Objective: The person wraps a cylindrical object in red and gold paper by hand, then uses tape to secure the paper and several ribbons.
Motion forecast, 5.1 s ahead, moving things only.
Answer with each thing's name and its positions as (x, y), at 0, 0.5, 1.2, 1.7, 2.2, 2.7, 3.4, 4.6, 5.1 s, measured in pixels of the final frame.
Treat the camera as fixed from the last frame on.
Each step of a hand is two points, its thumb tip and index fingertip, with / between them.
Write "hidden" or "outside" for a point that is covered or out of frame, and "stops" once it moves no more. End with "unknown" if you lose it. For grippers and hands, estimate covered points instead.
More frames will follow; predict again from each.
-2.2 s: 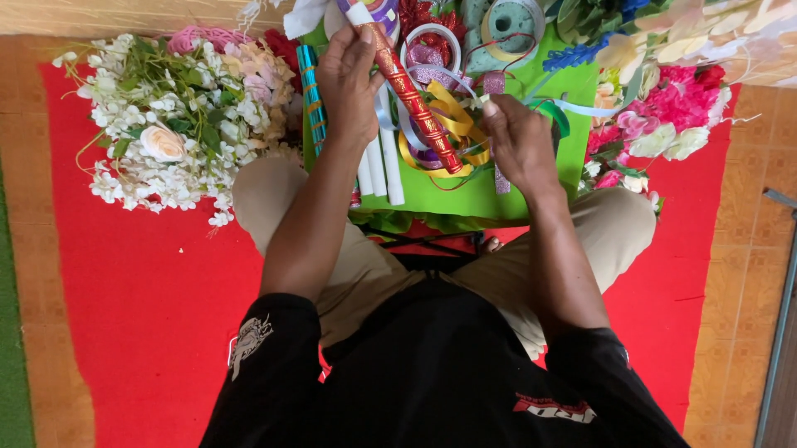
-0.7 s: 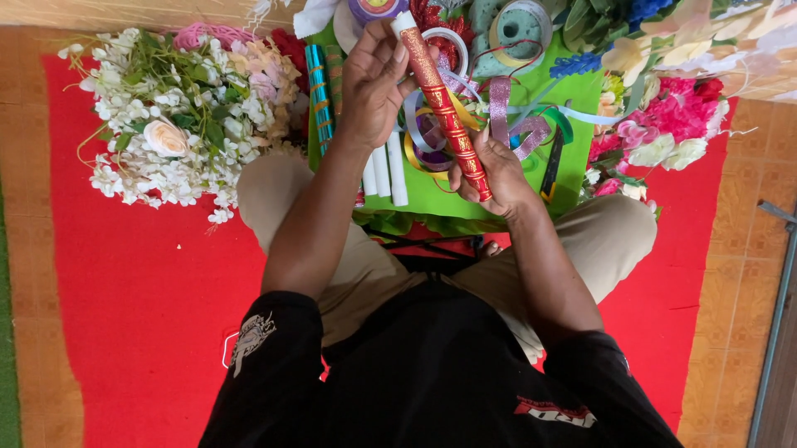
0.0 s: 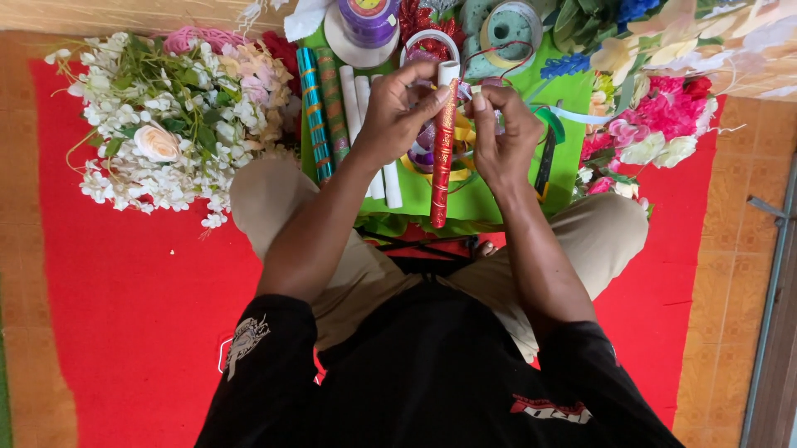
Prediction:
red and gold wrapped tube: (443, 144) (440, 155) (437, 156) (433, 160) (437, 155) (436, 151) (425, 121) (364, 73) (348, 73)
small piece of tape: (476, 91) (468, 90) (465, 88) (460, 86) (454, 78) (449, 76) hidden hidden hidden
left hand: (451, 93)/(454, 79) (457, 101)/(464, 80) (458, 101)/(463, 78) (457, 102)/(462, 81) (452, 96)/(458, 73) (448, 95)/(455, 72) (408, 65)/(410, 46) (349, 45)/(352, 40) (326, 30)/(332, 31)
right hand: (479, 97)/(473, 100) (474, 96)/(476, 98) (468, 94)/(468, 92) (468, 100)/(463, 92) (461, 111)/(460, 85) (465, 113)/(452, 85) (424, 174)/(419, 144) (509, 112)/(506, 100) (489, 131)/(491, 116)

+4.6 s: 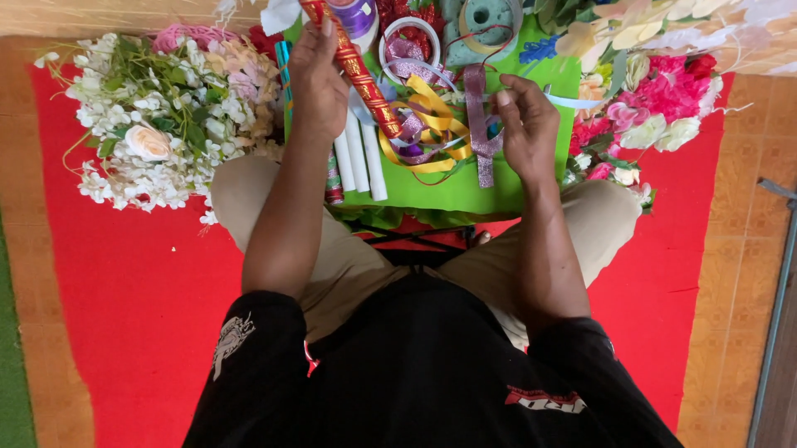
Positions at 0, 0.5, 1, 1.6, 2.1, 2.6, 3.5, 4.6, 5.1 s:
red and gold wrapped tube: (351, 60) (334, 60) (331, 57) (331, 49) (342, 58) (373, 68) (346, 59) (368, 62) (417, 79)
yellow satin ribbon: (435, 124) (435, 124) (428, 114) (444, 110) (441, 111) (436, 129) stops
sheer green ribbon: hidden hidden hidden hidden hidden hidden (459, 147) (457, 129) (461, 104)
left hand: (334, 31)/(337, 25) (309, 16)/(316, 18) (312, 16)/(320, 21) (306, 13)/outside (341, 25)/(356, 20) (385, 48)/(392, 41) (354, 34)/(362, 22) (379, 45)/(386, 30) (444, 109)/(435, 96)
right hand: (502, 94)/(498, 82) (483, 114)/(485, 99) (449, 122)/(453, 125) (501, 91)/(496, 97) (508, 91)/(502, 79) (526, 99)/(522, 98) (470, 154)/(467, 153) (485, 123)/(489, 128) (472, 95)/(477, 103)

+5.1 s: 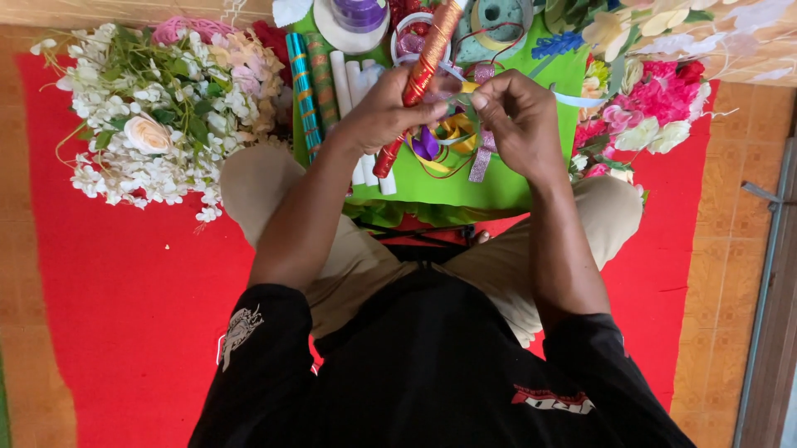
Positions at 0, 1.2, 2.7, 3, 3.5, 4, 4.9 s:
red and gold wrapped tube: (421, 80) (344, 52) (337, 55) (338, 62) (351, 66) (364, 75) (348, 75)
yellow satin ribbon: (453, 134) (453, 134) (453, 134) (453, 134) (453, 134) (429, 125) (430, 69)
sheer green ribbon: (463, 105) (479, 64) (565, 94) (480, 122) (454, 127) (398, 123) (387, 128)
left hand: (446, 109)/(437, 96) (369, 27)/(359, 35) (351, 19)/(349, 33) (347, 35)/(344, 40) (361, 44)/(355, 40) (389, 90)/(375, 80) (361, 99)/(358, 81)
right hand: (474, 96)/(479, 104) (557, 109)/(548, 105) outside (613, 116)/(599, 123) (531, 112)/(524, 99) (427, 135)/(436, 100) (420, 109)/(423, 122)

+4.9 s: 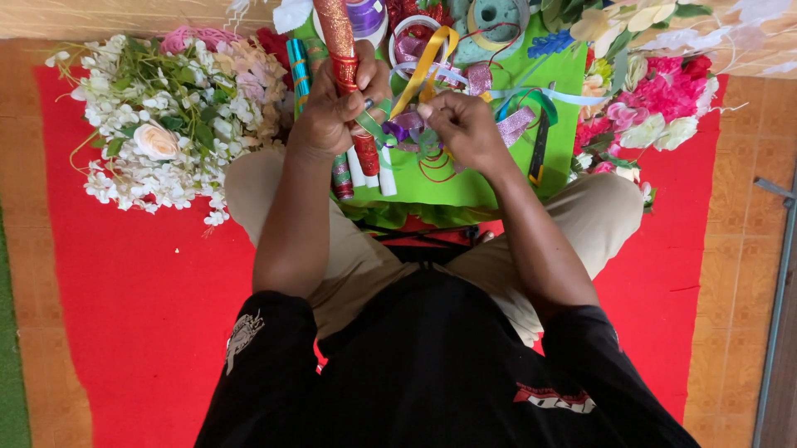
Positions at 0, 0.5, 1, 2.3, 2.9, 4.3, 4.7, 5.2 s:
red and gold wrapped tube: (349, 80) (339, 80) (337, 77) (367, 78) (349, 81) (370, 65) (384, 70) (397, 78)
sheer green ribbon: (389, 131) (396, 113) (404, 101) (435, 143) (510, 185) (397, 64) (413, 59) (417, 60)
left hand: (361, 103)/(358, 86) (351, 102)/(350, 87) (359, 90)/(349, 78) (390, 95)/(384, 84) (368, 88)/(368, 74) (373, 51)/(391, 54) (357, 49)/(396, 50) (374, 51)/(408, 46)
right hand: (422, 111)/(425, 124) (427, 105)/(449, 129) (461, 96)/(462, 117) (497, 94)/(479, 114) (729, 144)/(709, 147) (392, 152)/(398, 116) (424, 158)/(407, 137) (423, 154)/(416, 125)

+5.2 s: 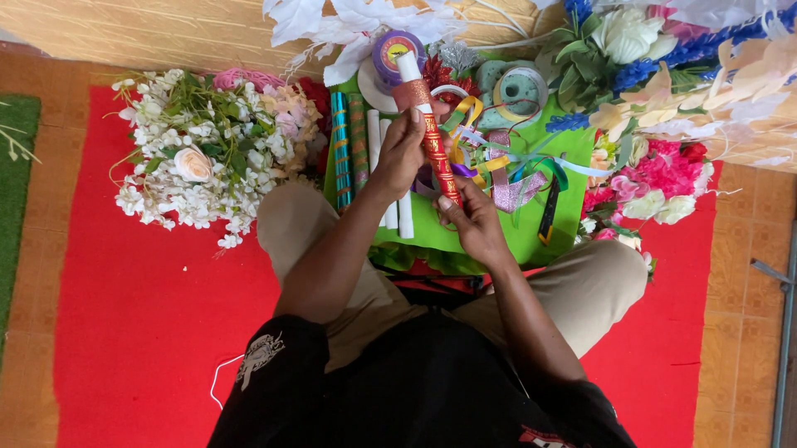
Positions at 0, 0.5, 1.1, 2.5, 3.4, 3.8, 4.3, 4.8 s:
red and gold wrapped tube: (431, 134) (434, 142) (438, 143) (441, 146) (436, 148) (434, 151) (435, 161) (432, 150)
left hand: (416, 111)/(444, 109) (409, 109)/(440, 111) (412, 114)/(440, 112) (426, 120)/(441, 107) (423, 125)/(435, 107) (423, 124)/(432, 110) (417, 124)/(425, 116) (411, 113)/(423, 110)
right hand: (446, 201)/(441, 175) (463, 201)/(442, 183) (467, 198)/(450, 180) (468, 196)/(442, 194) (458, 200)/(445, 197) (459, 200)/(439, 196) (465, 206)/(439, 200) (462, 200)/(452, 188)

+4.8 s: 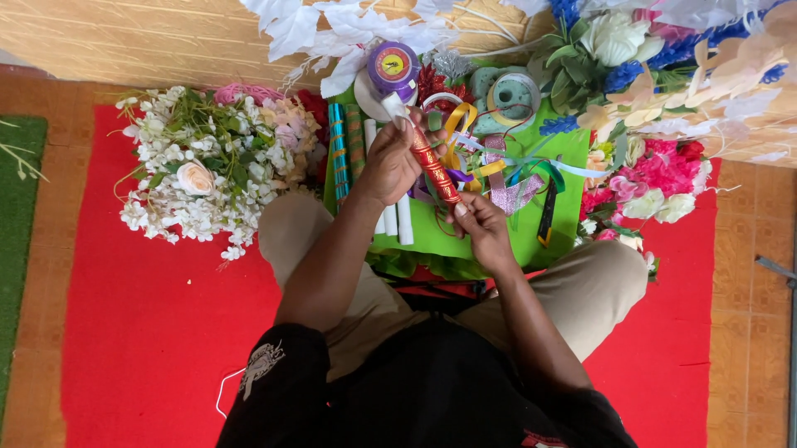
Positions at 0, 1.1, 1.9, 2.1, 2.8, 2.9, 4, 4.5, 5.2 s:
red and gold wrapped tube: (428, 159) (433, 163) (435, 174) (431, 161) (435, 173) (433, 174) (440, 174) stops
left hand: (406, 124)/(418, 121) (401, 125)/(419, 124) (400, 128)/(416, 126) (397, 121)/(414, 118) (398, 123)/(416, 121) (400, 126)/(417, 122) (407, 123)/(427, 112) (427, 133)/(429, 120) (427, 123)/(429, 108)

